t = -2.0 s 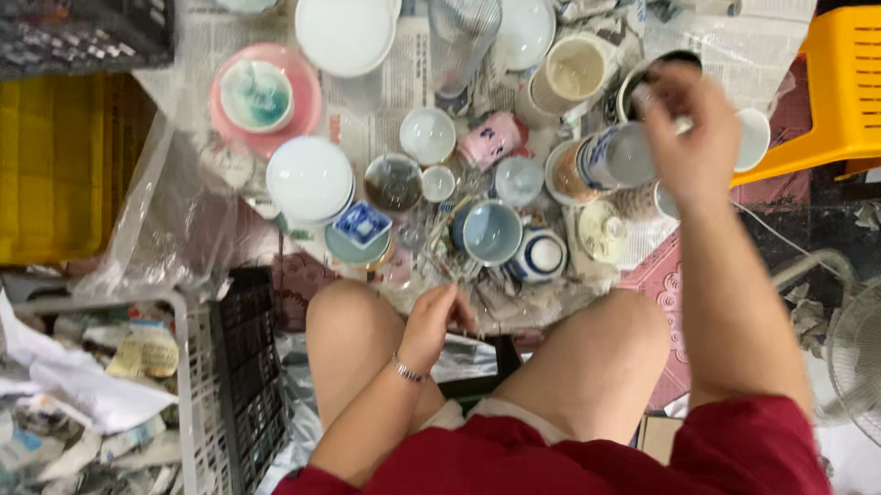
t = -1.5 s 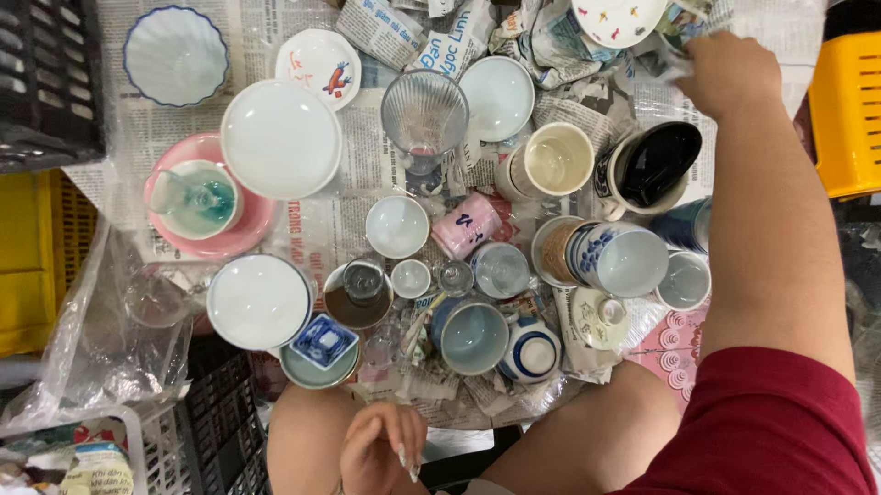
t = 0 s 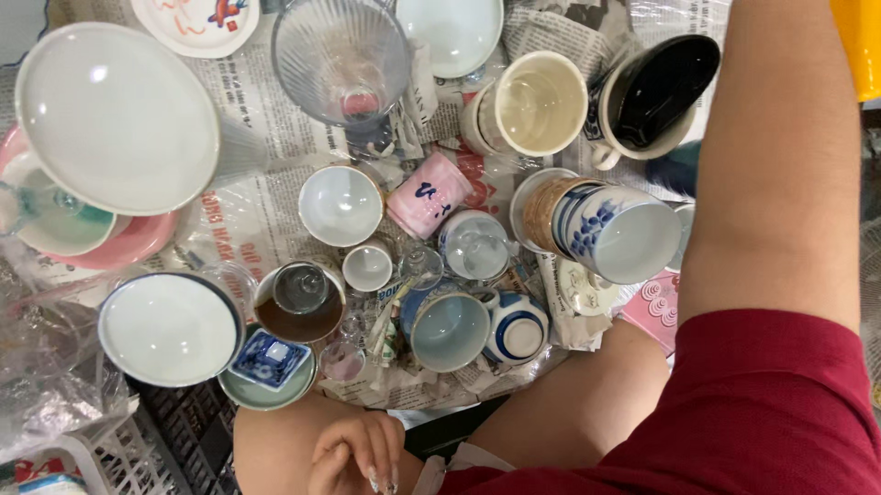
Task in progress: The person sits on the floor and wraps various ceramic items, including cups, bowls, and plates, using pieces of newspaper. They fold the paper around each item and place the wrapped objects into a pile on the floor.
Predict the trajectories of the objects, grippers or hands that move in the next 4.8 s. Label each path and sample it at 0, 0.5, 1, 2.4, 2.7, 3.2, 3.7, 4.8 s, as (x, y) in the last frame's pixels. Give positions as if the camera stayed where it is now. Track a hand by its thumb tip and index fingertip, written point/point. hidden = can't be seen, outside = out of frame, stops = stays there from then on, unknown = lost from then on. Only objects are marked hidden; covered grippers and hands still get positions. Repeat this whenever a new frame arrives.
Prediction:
light blue patterned bowl: hidden hidden hidden (703, 410) (851, 151) (699, 19) (669, 15) hidden
newspaper sheet with blue panel: hidden hidden outside (404, 433) (385, 405) (402, 438) (409, 421) (465, 491)
left hand: (337, 447)/(364, 474) (360, 436)/(384, 456) (479, 479)/(484, 420) (377, 467)/(393, 414) (389, 428)/(388, 404) (395, 446)/(408, 415) (401, 430)/(422, 408) outside

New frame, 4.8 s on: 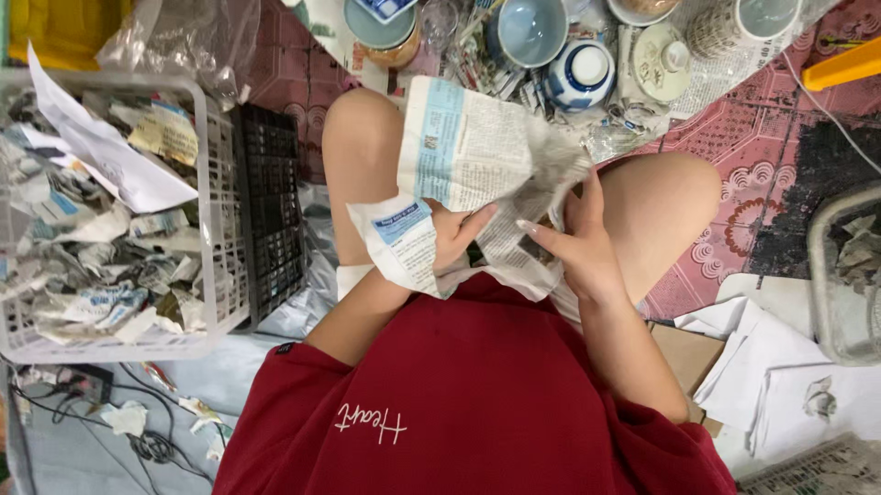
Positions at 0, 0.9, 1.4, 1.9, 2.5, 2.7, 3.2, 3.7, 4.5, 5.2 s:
newspaper sheet with blue panel: (475, 179) (502, 157) (460, 188) (409, 184) (560, 184) (582, 193) (603, 193) (551, 191) (513, 159) (525, 259)
left hand: (498, 207)/(502, 187) (446, 196)/(455, 176) (454, 186)/(458, 176) (479, 186)/(474, 147) (520, 203)/(514, 144) (403, 189)/(435, 121) (388, 200)/(436, 134) (527, 217)/(522, 184) (484, 196)/(483, 165) (461, 219)/(469, 216)
right hand: (537, 230)/(578, 166) (576, 207)/(586, 183) (550, 237)/(542, 225) (539, 293)/(532, 220) (563, 214)/(555, 178) (599, 207)/(574, 173) (629, 198)/(595, 165) (614, 182)/(568, 144) (565, 205)/(558, 187) (590, 218)/(581, 208)

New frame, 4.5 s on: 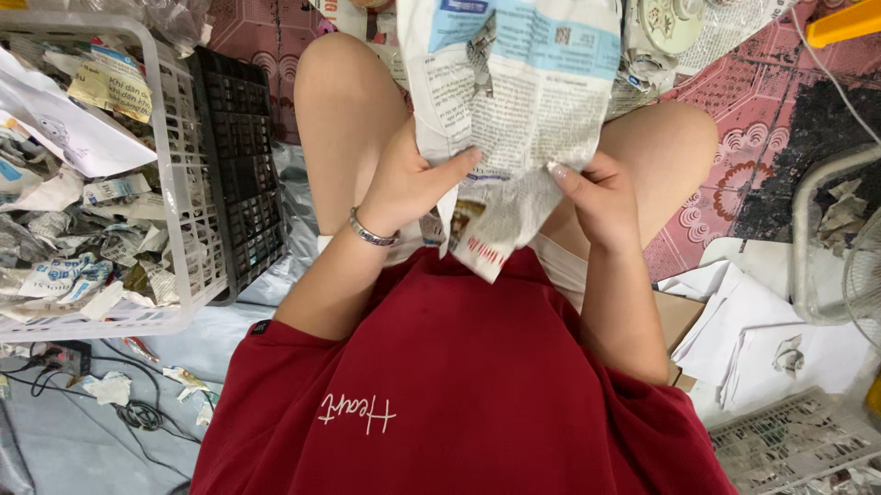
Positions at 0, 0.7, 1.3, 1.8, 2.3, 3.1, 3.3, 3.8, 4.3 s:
newspaper sheet with blue panel: (507, 117) (515, 226) (509, 196) (515, 207) (482, 206) (476, 201) (504, 148) (514, 176) (528, 154)
left hand: (476, 155)/(476, 121) (449, 181)/(458, 179) (428, 140)/(458, 111) (458, 162)/(475, 140) (481, 179)/(505, 158) (474, 172)/(490, 116) (433, 189)/(465, 116) (468, 173)/(475, 144) (473, 210)/(487, 156)
right hand: (558, 170)/(551, 151) (583, 184)/(575, 173) (584, 185)/(581, 184) (583, 188)/(594, 144) (497, 198)/(513, 118) (510, 184)/(504, 178) (563, 139)/(557, 131) (603, 160)/(594, 72) (574, 148)/(583, 135)

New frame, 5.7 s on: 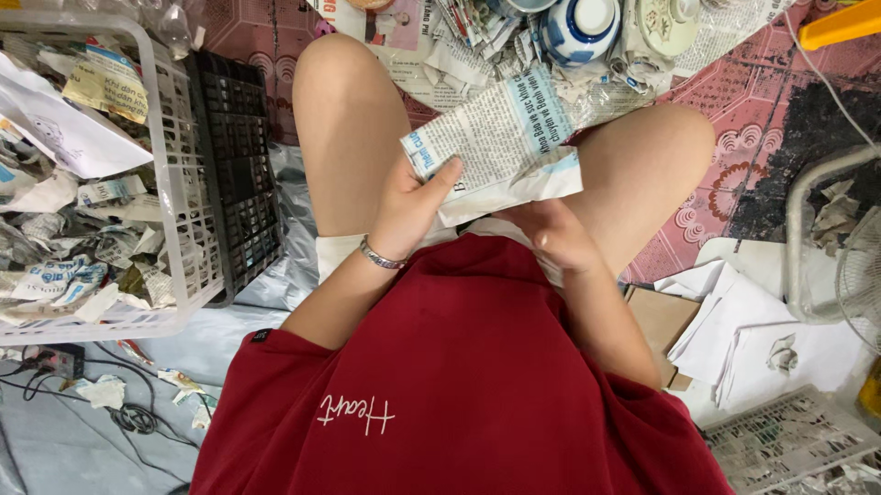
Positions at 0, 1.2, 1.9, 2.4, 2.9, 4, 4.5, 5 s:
newspaper sheet with blue panel: (496, 144) (504, 205) (507, 216) (500, 194) (504, 169) (494, 179) (477, 237) (461, 213)
left hand: (457, 163)/(458, 134) (480, 191)/(487, 171) (475, 203)/(492, 189) (476, 196)/(484, 185) (475, 174)/(475, 160) (478, 163)/(451, 181) (482, 193)/(453, 202) (447, 178)/(421, 190)
right hand: (537, 238)/(508, 181) (536, 174)/(525, 161) (532, 208)/(528, 206) (527, 201)/(516, 200) (558, 166)/(576, 102) (523, 165)/(525, 149) (484, 215)/(482, 217) (493, 213)/(489, 215)

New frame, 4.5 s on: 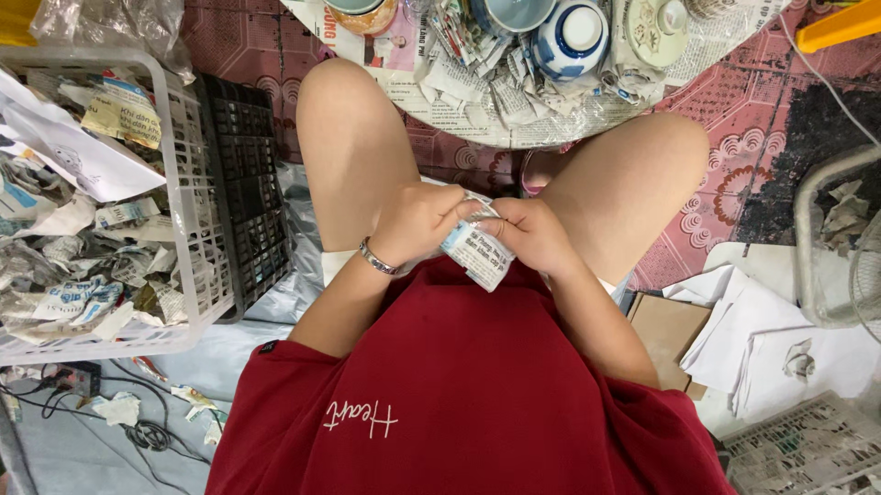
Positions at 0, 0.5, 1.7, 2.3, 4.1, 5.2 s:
newspaper sheet with blue panel: (476, 247) (461, 224) (308, 201) (321, 200) (393, 125) (385, 91)
left hand: (479, 205)/(451, 215) (445, 192)/(421, 205) (290, 180)/(310, 188) (301, 180)/(321, 178) (372, 131)/(378, 134) (371, 109)/(339, 77)
right hand: (482, 226)/(481, 229) (492, 225)/(489, 226) (348, 46)/outside (342, 47)/outside unknown

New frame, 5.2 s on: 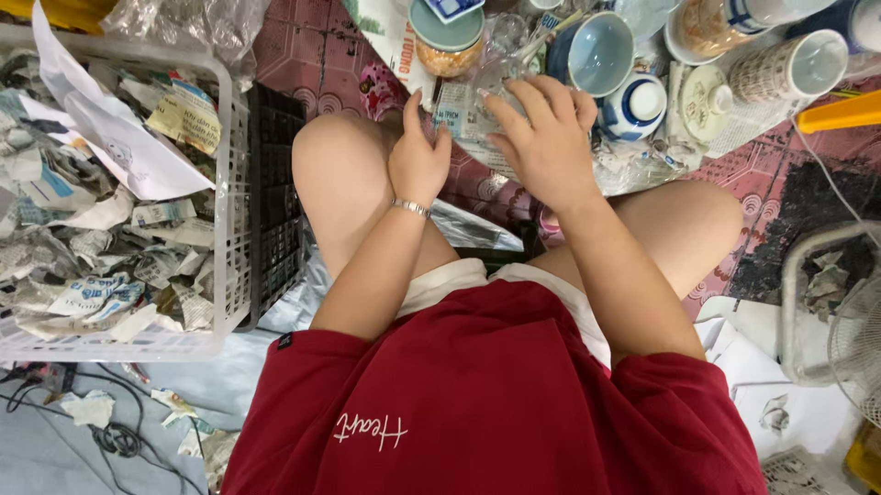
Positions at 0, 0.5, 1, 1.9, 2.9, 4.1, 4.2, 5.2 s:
clear glass cup: (498, 91) (506, 87) (495, 77) (508, 71) stops
newspaper bundle with blue lettering: hidden hidden hidden hidden outside outside outside (540, 194)
left hand: (445, 127)/(418, 92) (477, 147)/(459, 101) (466, 147)/(444, 101) (435, 127)/(443, 120) (437, 98)/(445, 93) (437, 120)/(445, 112) (442, 129)/(444, 108) (521, 200)/(529, 186)
right hand: (495, 137)/(491, 101) (509, 119)/(508, 106) (506, 128)/(498, 99) outside outside unknown

